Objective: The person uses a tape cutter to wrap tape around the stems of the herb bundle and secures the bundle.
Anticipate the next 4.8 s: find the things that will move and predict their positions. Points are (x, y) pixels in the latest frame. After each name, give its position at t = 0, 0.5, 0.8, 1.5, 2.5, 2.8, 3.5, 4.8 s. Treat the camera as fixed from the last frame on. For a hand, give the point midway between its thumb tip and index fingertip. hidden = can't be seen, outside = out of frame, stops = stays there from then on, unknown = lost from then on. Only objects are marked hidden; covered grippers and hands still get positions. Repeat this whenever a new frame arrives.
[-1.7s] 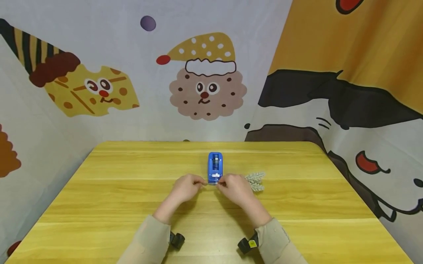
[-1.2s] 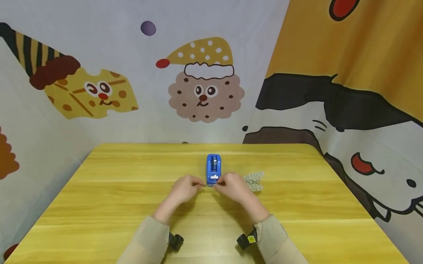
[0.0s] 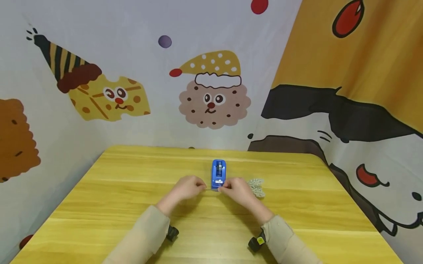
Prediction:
left hand: (207, 188) (210, 171) (215, 166) (217, 166) (217, 167) (217, 167) (216, 167) (205, 184)

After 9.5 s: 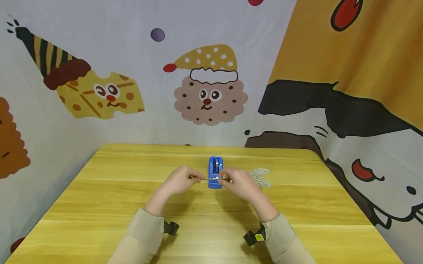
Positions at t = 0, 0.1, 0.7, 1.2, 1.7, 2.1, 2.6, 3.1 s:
herb bundle with thin stems and pale green tips: (217, 180) (217, 179) (220, 182) (220, 185) (219, 194) (218, 200) (219, 202) (219, 203)
left hand: (204, 180) (205, 180) (203, 185) (198, 185) (195, 197) (194, 202) stops
right hand: (220, 181) (221, 180) (229, 184) (227, 187) (226, 196) (226, 201) (226, 204) (226, 204)

